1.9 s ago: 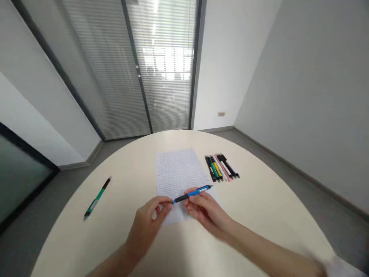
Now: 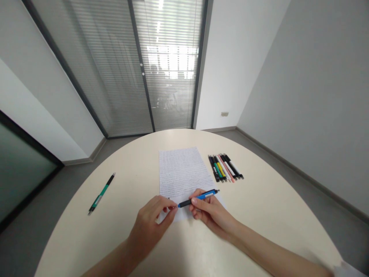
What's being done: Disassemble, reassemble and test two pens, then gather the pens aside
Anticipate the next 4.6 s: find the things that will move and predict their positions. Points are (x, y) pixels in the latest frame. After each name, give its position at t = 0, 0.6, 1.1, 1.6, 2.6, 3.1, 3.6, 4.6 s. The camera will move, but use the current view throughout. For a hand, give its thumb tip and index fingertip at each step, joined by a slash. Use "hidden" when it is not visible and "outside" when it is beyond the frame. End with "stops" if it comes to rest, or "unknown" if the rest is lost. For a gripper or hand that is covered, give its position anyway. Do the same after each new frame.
blue pen with black grip: (199, 198) (207, 192) (213, 190) (215, 190) (205, 194) (209, 191) (211, 191) (190, 215)
thin black ink refill: (176, 206) (182, 202) (187, 194) (186, 191) (173, 199) (170, 207) (178, 213) (178, 210)
left hand: (172, 208)/(175, 209) (168, 206)/(170, 210) (165, 204)/(167, 208) (173, 205)/(170, 213) (169, 201)/(173, 206) (171, 203)/(168, 216) (176, 213)/(172, 222) (181, 225)/(186, 227)
right hand: (192, 199)/(192, 200) (201, 193)/(201, 190) (207, 190)/(205, 190) (206, 188)/(205, 189) (198, 196)/(189, 194) (202, 188)/(193, 188) (201, 189)/(196, 189) (193, 208)/(180, 200)

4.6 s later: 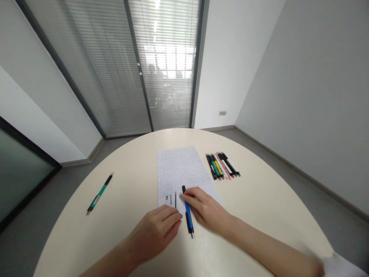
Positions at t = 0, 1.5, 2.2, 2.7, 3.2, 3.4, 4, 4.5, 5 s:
blue pen with black grip: (188, 212) (191, 207) (192, 197) (194, 196) (195, 196) (196, 197) (188, 205) (186, 215) (188, 210)
thin black ink refill: (176, 205) (176, 205) (175, 206) (179, 208) (176, 206) (181, 210) (177, 192) (147, 189) hidden
left hand: (179, 221)/(184, 222) (182, 251)/(170, 260) (172, 217)/(172, 222) (174, 215)/(173, 220) (172, 213)/(171, 215) (168, 213)/(170, 217) (169, 201)/(171, 200) (160, 194)/(156, 194) (169, 205)/(173, 198)
right hand: (190, 205)/(178, 197) (187, 210)/(189, 211) (192, 208)/(196, 185) (193, 207)/(195, 188) (195, 207)/(199, 188) (195, 207)/(198, 188) (192, 216)/(188, 198) (190, 223)/(179, 208) (191, 219)/(184, 202)

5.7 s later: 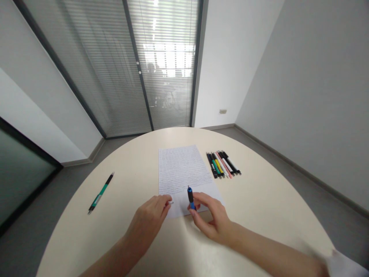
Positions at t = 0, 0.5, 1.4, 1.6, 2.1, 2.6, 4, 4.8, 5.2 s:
blue pen with black grip: (191, 201) (188, 211) (187, 212) (190, 205) (192, 196) (189, 196) stops
left hand: (168, 204)/(172, 203) (164, 190)/(163, 191) (168, 204)/(171, 201) (167, 201)/(168, 188) (166, 195)/(167, 196) (166, 195)/(164, 193) (168, 199)/(167, 195) (168, 202)/(168, 199) (169, 202)/(168, 199)
right hand: (195, 212)/(191, 196) (191, 216)/(180, 206) (191, 217)/(180, 207) (192, 211)/(184, 198) (196, 200)/(186, 191) (195, 202)/(185, 193) (196, 199)/(192, 198) (194, 199)/(191, 196) (194, 199)/(192, 194)

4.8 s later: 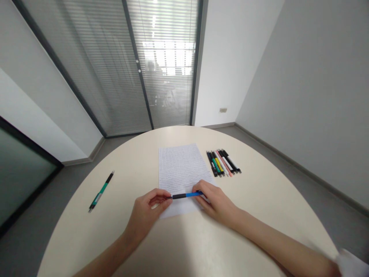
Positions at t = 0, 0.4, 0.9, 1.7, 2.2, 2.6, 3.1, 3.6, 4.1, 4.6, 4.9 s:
blue pen with black grip: (189, 195) (189, 194) (188, 195) (188, 193) (198, 189) (212, 193) (220, 194) (202, 188) (198, 180) (195, 178) (195, 178)
left hand: (169, 200)/(169, 197) (169, 200)/(169, 197) (169, 199)/(168, 196) (169, 198)/(168, 197) (178, 215)/(179, 216) (179, 226)/(167, 235) (179, 226)/(167, 234) (178, 228)/(167, 237) (176, 223)/(185, 214) stops
right hand: (194, 197)/(191, 194) (194, 197)/(193, 192) (195, 193)/(193, 197) (195, 195)/(195, 194) (204, 175)/(202, 181) (211, 167)/(207, 180) (221, 167)/(226, 188) (201, 170)/(189, 182) (179, 180)/(186, 184) (179, 181)/(187, 187) (181, 182)/(188, 188)

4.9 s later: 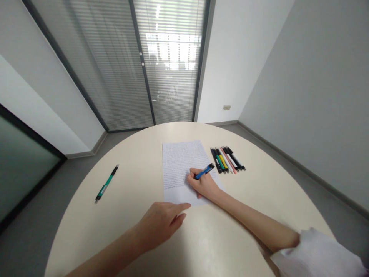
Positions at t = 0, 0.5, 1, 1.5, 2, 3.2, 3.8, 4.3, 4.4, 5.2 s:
blue pen with black grip: (202, 173) (202, 173) (205, 171) (204, 172) (218, 170) (210, 184) (244, 141) (247, 155) stops
right hand: (188, 177)/(195, 182) (189, 177)/(195, 182) (191, 175)/(198, 180) (191, 177)/(198, 181) (193, 166)/(198, 175) (203, 156)/(207, 174) (261, 142)/(257, 144) (249, 161)/(248, 159) (250, 162)/(246, 159) (197, 205)/(206, 213)

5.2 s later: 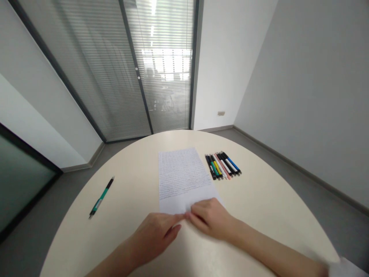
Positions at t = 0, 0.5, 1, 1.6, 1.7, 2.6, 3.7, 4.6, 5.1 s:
green pen with black grip: (101, 198) (101, 198) (103, 196) (179, 196) (183, 200) (191, 193) (196, 200) stops
left hand: (178, 225)/(187, 217) (145, 183)/(146, 179) (110, 185)/(111, 181) (178, 203)/(172, 199) (180, 207)/(173, 203) (174, 199)/(171, 197) (172, 206)/(175, 212) (173, 207)/(173, 209) (172, 205)/(174, 206)
right hand: (187, 214)/(196, 222) (185, 224)/(194, 230) (186, 223)/(194, 228) (188, 210)/(185, 199) (193, 198)/(187, 194) (193, 192)/(188, 191) (190, 198)/(186, 201) stops

